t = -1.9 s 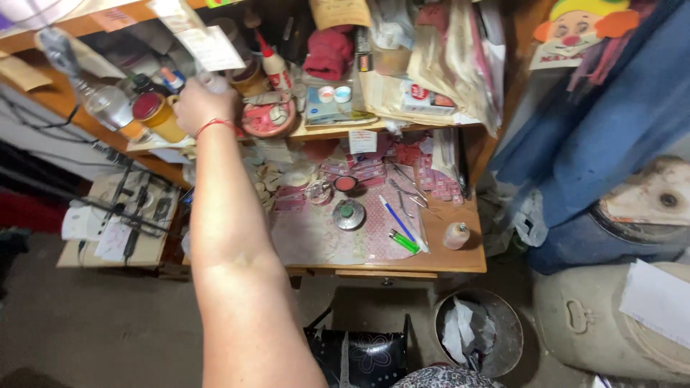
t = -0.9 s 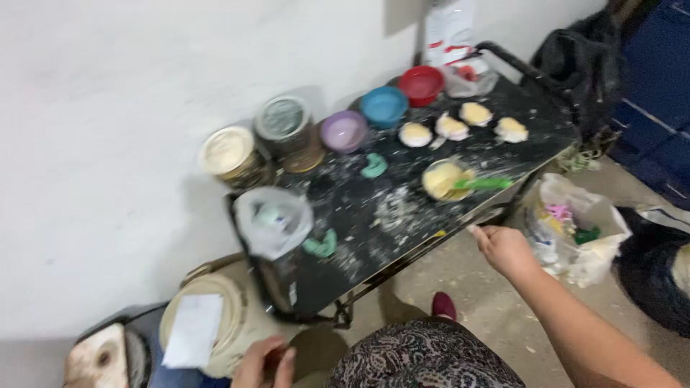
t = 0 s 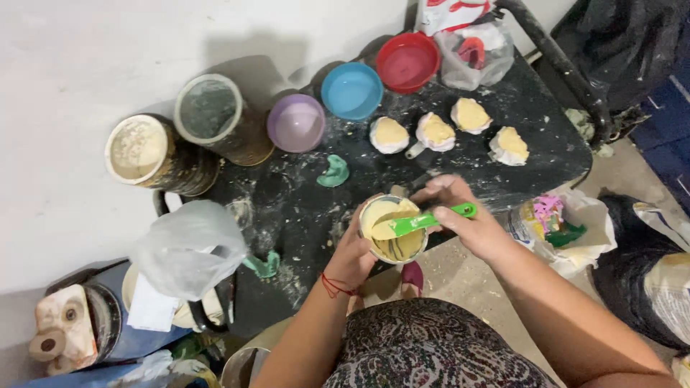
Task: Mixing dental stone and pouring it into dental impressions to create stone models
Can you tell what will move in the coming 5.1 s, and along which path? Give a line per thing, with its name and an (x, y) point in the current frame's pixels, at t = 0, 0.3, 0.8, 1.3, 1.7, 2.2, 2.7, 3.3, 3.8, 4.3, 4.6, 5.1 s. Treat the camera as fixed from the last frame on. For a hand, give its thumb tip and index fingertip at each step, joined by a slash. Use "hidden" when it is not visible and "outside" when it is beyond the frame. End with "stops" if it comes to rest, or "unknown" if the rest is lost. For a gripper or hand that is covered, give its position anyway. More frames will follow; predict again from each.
grey rubber mixing bowl: (394, 228) (334, 241) (323, 239) (326, 246) (337, 254) (336, 245) (299, 241) (325, 221) (313, 222) (291, 231) (291, 233) (298, 230)
green plastic spatula: (427, 220) (368, 235) (335, 234) (378, 219) (334, 222) (334, 215) (324, 255) (337, 219) (353, 223) (331, 206) (311, 214) (311, 237)
left hand: (368, 243)/(377, 194) (290, 237)/(322, 204) (281, 217)/(316, 204) (298, 215)/(327, 204) (320, 222)/(339, 208) (316, 222)/(324, 202) (259, 244)/(286, 204) (292, 205)/(313, 195) (287, 210)/(298, 194) (277, 232)/(275, 196) (260, 238)/(273, 195) (271, 226)/(281, 197)
right hand: (437, 210)/(432, 183) (381, 244)/(377, 229) (352, 251)/(343, 244) (386, 230)/(376, 224) (348, 227)/(329, 219) (355, 224)/(341, 214) (332, 286)/(333, 269) (370, 229)/(349, 219) (378, 234)/(370, 223) (356, 231)/(354, 217) (336, 242)/(330, 229) (337, 264)/(324, 251)

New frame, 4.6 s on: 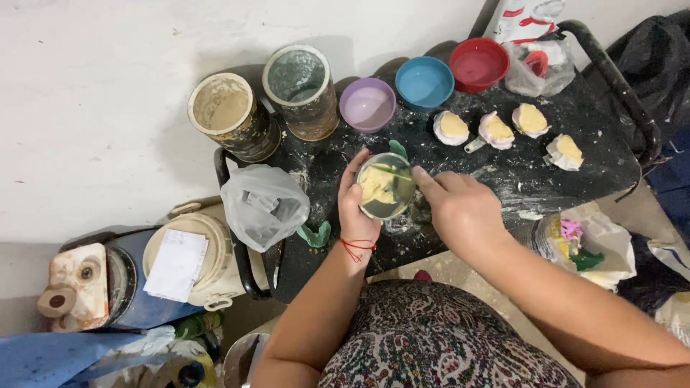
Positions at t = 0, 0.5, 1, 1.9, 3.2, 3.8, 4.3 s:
grey rubber mixing bowl: (385, 186) (385, 189) (380, 184) (377, 185) (343, 260) stops
green plastic spatula: (399, 175) (397, 197) (385, 200) (403, 167) (337, 163) (327, 163) (341, 159)
left hand: (359, 185)/(365, 153) (361, 180)/(367, 158) (364, 173)/(363, 154) (371, 180)/(363, 153) (310, 255)/(323, 241) (305, 258)/(321, 240) (307, 252)/(319, 236)
right hand: (429, 200)/(421, 189) (427, 221)/(414, 207) (422, 218)/(412, 208) (436, 185)/(424, 164) (348, 159)/(355, 157) (348, 152)/(344, 153) (365, 160)/(350, 152)

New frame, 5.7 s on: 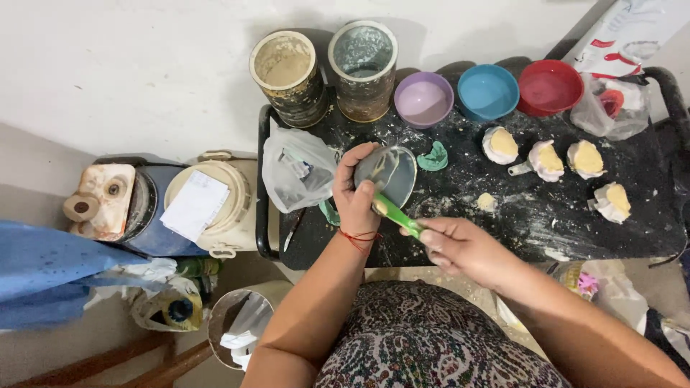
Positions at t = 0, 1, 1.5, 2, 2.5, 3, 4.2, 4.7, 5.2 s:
grey rubber mixing bowl: (385, 178) (364, 215) (392, 208) (402, 200) (405, 194) (405, 189) (394, 183) (387, 190) (354, 244)
green plastic spatula: (397, 216) (389, 138) (404, 183) (396, 220) (397, 218) (406, 205) (446, 190) (397, 222) (384, 143)
left hand: (369, 180)/(369, 151) (347, 229)/(344, 197) (384, 190)/(393, 177) (387, 180)/(402, 159) (395, 176)/(400, 155) (397, 172)/(398, 149) (373, 156)/(378, 155) (379, 189)/(373, 159) (331, 234)/(344, 221)
right hand: (425, 234)/(405, 227) (411, 158)/(404, 143) (436, 194)/(422, 180) (439, 251)/(430, 239) (442, 244)/(435, 236) (442, 224)/(435, 210) (482, 201)/(466, 189) (420, 246)/(411, 238) (405, 161)/(406, 151)

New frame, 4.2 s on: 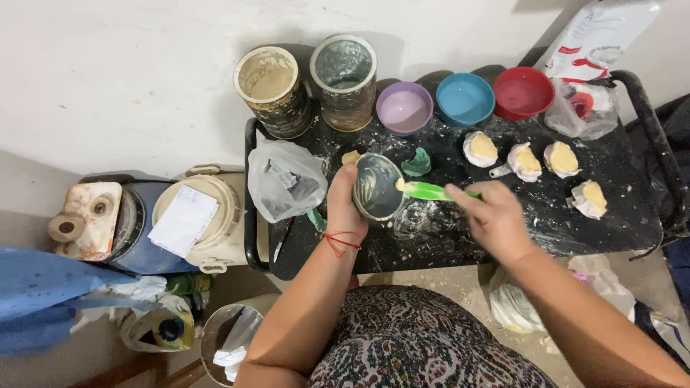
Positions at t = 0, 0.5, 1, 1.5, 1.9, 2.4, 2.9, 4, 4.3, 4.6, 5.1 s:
grey rubber mixing bowl: (377, 186) (370, 193) (346, 249) (336, 272) (336, 274) (340, 257) (385, 227) (521, 220) (526, 217) (523, 210) (527, 217)
green plastic spatula: (429, 191) (383, 224) (368, 148) (361, 155) (361, 159) (375, 198) (442, 236) (521, 202) (528, 198) (547, 202) (537, 203)
green dental impression: (417, 164) (417, 164) (417, 164) (417, 164) (417, 164) (417, 164) (417, 164) (417, 164) (417, 164) (421, 162) (354, 148)
left hand: (355, 161)/(361, 160) (361, 193)/(355, 164) (318, 239)/(331, 226) (298, 263)/(314, 245) (299, 263)/(316, 247) (306, 245)/(322, 232) (365, 207)/(378, 202) (469, 211)/(461, 192) (407, 162)/(396, 156) (411, 165)/(406, 160) (343, 144)/(340, 139)
right hand: (464, 200)/(448, 189) (406, 246)/(398, 240) (388, 164)/(389, 155) (379, 165)/(382, 155) (377, 170)/(380, 158) (394, 211)/(393, 215) (463, 245)/(460, 234) (549, 217)/(549, 199) (552, 208)/(551, 191) (513, 199)/(508, 189) (435, 192)/(429, 186)

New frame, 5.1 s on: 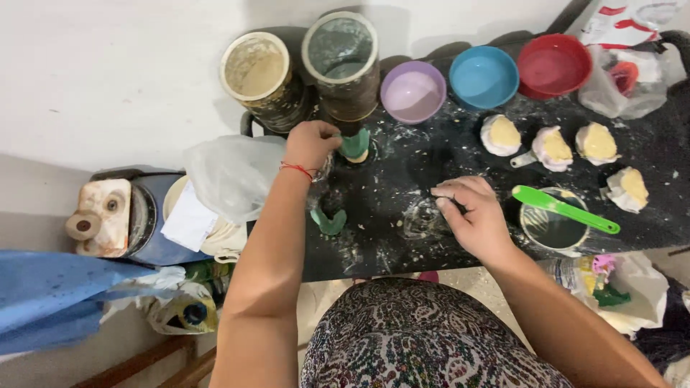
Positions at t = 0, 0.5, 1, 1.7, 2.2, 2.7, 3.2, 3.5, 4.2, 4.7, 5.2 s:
green plastic spatula: (564, 209) (564, 209) (564, 209) (564, 209) (564, 209) (551, 206) (350, 190) (352, 181) (380, 149) (368, 138) (354, 136)
left hand: (342, 141)/(338, 135) (344, 150)/(343, 144) (351, 159)/(348, 132) (352, 164)/(360, 136) (345, 161)/(358, 136) (313, 168)/(321, 136) (313, 225)/(321, 202) (315, 238)/(322, 219) (335, 256)/(339, 234) (335, 262)/(338, 240) (339, 269)/(341, 245)
right hand: (441, 198)/(434, 192) (429, 209)/(425, 201) (436, 214)/(431, 205) (459, 233)/(454, 223) (528, 227)/(526, 209) (589, 238)/(583, 204) (377, 210)/(370, 196) (377, 198)/(370, 184) (412, 151)/(405, 142) (395, 128)/(396, 130) (371, 120)/(375, 121)

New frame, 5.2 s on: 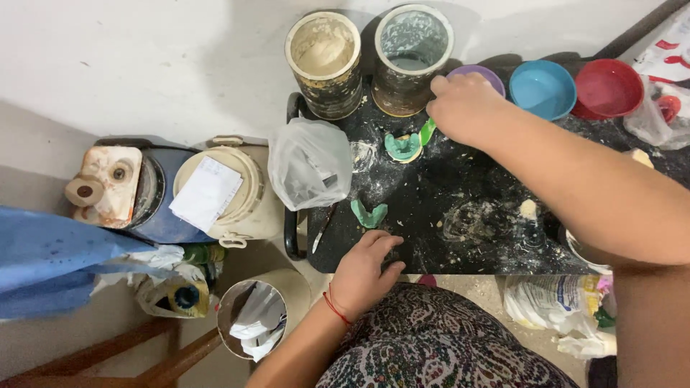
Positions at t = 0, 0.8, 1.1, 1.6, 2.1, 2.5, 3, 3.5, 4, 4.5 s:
grey rubber mixing bowl: (582, 252) (582, 252) (582, 252) (582, 252) (582, 252) (582, 252) (582, 252) (582, 252) (612, 240) (606, 235)
green plastic spatula: (428, 130) (417, 126) (432, 124) (437, 129) (415, 123) (408, 124) (419, 113) outside (637, 263) outside
left hand: (399, 263)/(402, 239) (398, 270)/(399, 246) (399, 268)/(400, 245) (405, 271)/(406, 248) (397, 274)/(396, 251) (392, 274)/(393, 250) (394, 274)/(393, 251) (502, 271)/(502, 246) (607, 263)/(654, 205) (621, 262)/(611, 194)
right hand: (444, 117)/(446, 119) (439, 111)/(431, 112) (455, 114)/(446, 113) (456, 118)/(453, 120) (435, 106)/(430, 104) (430, 106)/(425, 107) (453, 102)/(444, 97) outside (632, 305)/(616, 276) (680, 293)/(674, 285)

